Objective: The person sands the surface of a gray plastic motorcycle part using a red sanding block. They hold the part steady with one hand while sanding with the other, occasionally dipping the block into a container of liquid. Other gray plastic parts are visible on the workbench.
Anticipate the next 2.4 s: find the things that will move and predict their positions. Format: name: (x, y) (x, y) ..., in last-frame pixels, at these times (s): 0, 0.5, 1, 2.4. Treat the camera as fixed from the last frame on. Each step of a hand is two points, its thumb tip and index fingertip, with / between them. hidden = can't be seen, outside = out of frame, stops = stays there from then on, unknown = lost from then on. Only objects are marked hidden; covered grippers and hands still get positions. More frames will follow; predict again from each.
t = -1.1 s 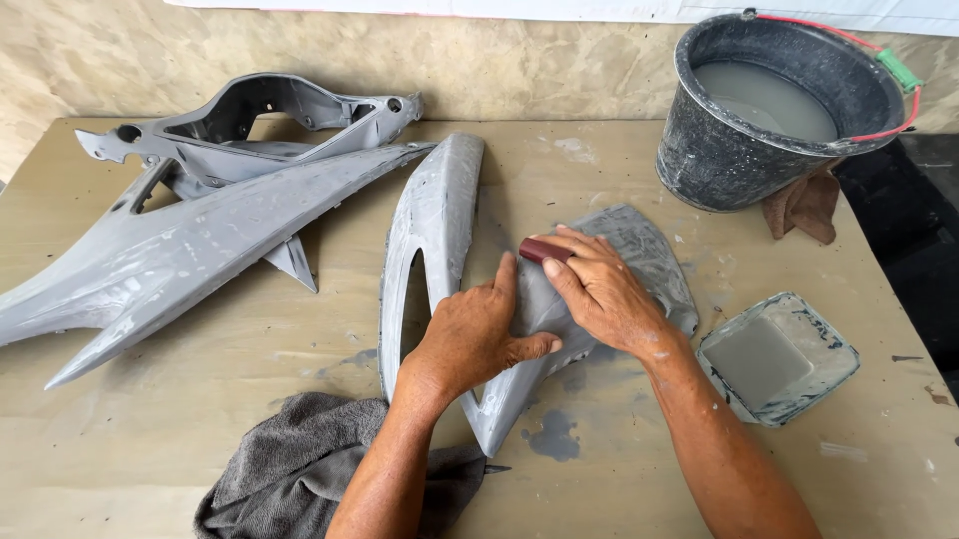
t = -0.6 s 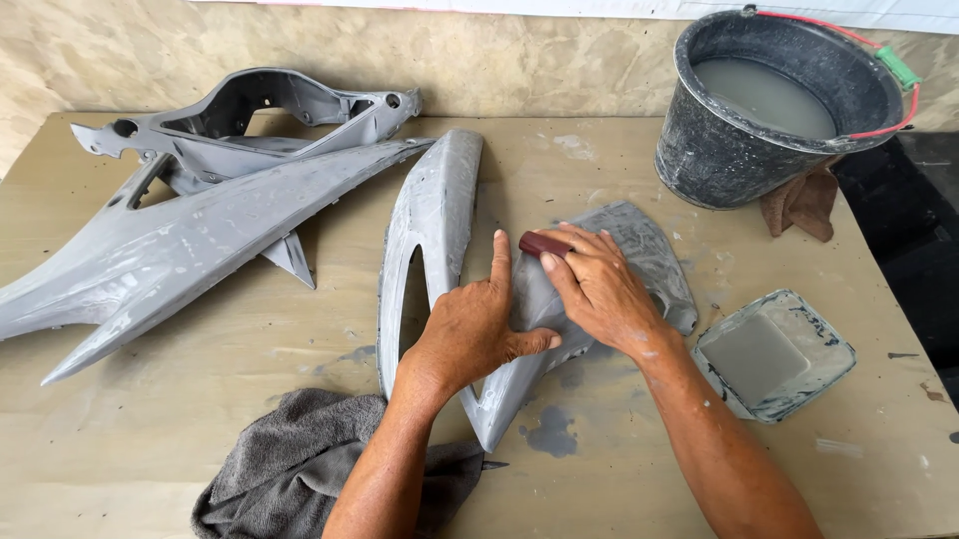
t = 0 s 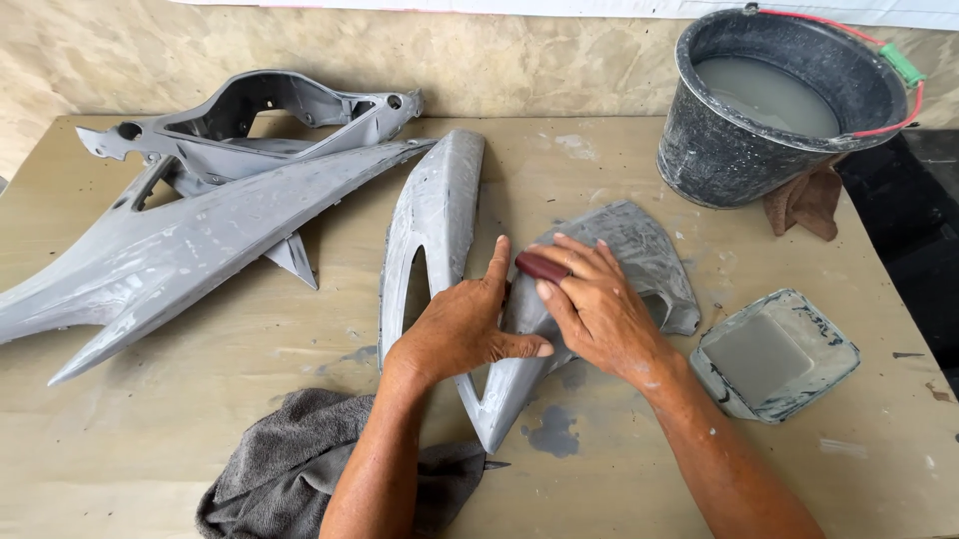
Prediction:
red sanding block: (542, 268) (539, 290) (541, 270) (540, 266)
right hand: (543, 287)/(531, 281) (543, 310)/(533, 304) (543, 288)/(541, 287) (543, 284)/(525, 269)

